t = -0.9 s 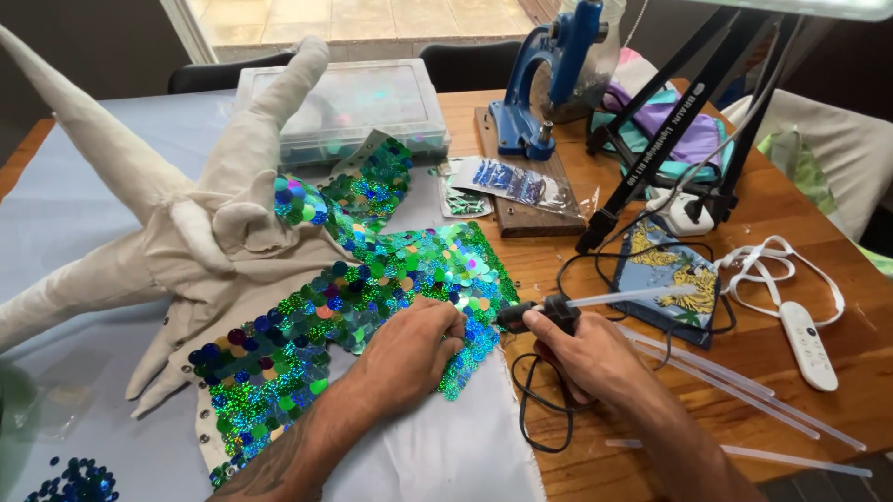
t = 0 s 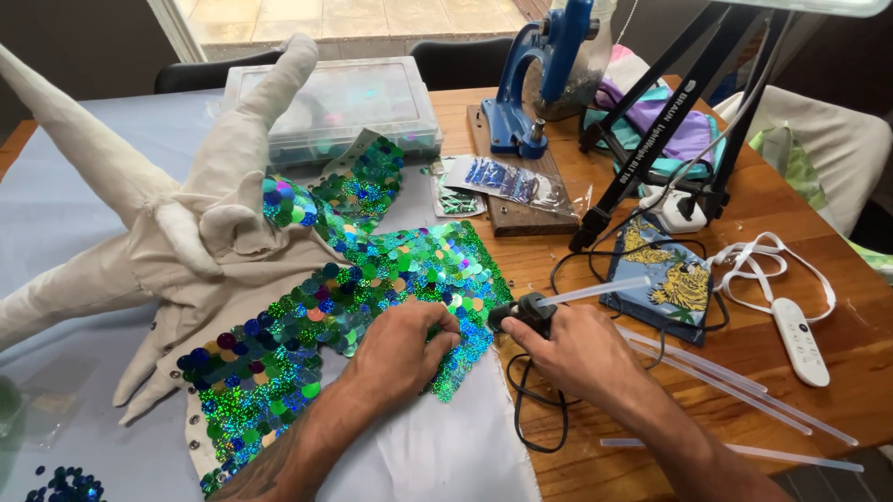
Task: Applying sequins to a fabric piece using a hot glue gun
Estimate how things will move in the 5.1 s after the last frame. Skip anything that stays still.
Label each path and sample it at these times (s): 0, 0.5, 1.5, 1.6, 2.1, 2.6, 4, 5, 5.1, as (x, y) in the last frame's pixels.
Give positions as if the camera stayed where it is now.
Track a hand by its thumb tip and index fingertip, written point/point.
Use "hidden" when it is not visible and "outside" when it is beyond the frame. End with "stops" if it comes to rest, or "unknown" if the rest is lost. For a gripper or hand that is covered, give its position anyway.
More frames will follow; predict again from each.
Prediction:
black hot glue gun: (527, 312) (537, 312) (543, 289) (546, 289) (536, 293) (537, 289) (515, 289) (541, 318) (537, 319)
left hand: (454, 336)/(454, 337) (462, 331)/(460, 333) (485, 378)/(475, 374) (489, 352)/(479, 342) (484, 320)/(494, 326) (489, 311)/(444, 303) (478, 348)/(456, 321) (442, 332)/(481, 320) (440, 332)/(479, 316)
right hand: (505, 320)/(557, 361) (514, 321)/(536, 351) (506, 312)/(515, 309) (503, 312)/(514, 282) (494, 317)/(506, 308) (495, 318)/(502, 285) (491, 310)/(498, 319) (521, 329)/(526, 310) (518, 330)/(524, 309)

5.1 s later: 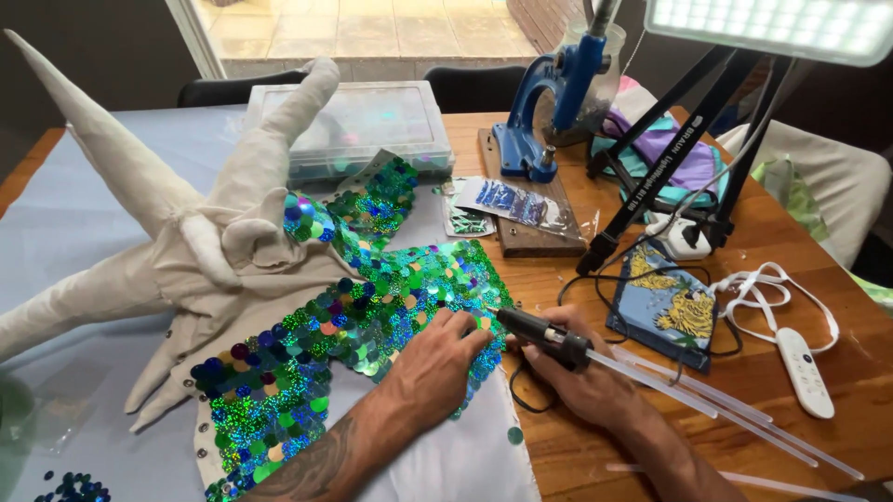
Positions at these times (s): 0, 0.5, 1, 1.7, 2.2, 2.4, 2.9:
black hot glue gun: (548, 339) (545, 341) (580, 337) (614, 384) (565, 357) (552, 347) (548, 345)
round green sequin: (515, 435) (515, 435) (515, 435) (510, 423) (508, 415) hidden hidden
left hand: (451, 348)/(490, 333) (460, 348)/(487, 346) (471, 361)/(476, 346) (516, 432)/(511, 434) (501, 414)/(506, 409) (481, 380)/(483, 391) (475, 380)/(477, 393)
right hand: (530, 349)/(536, 328) (527, 350)/(531, 327) (552, 345)/(559, 319) (603, 401)/(615, 373) (548, 362)/(583, 401) (534, 350)/(576, 382) (529, 349)/(573, 381)

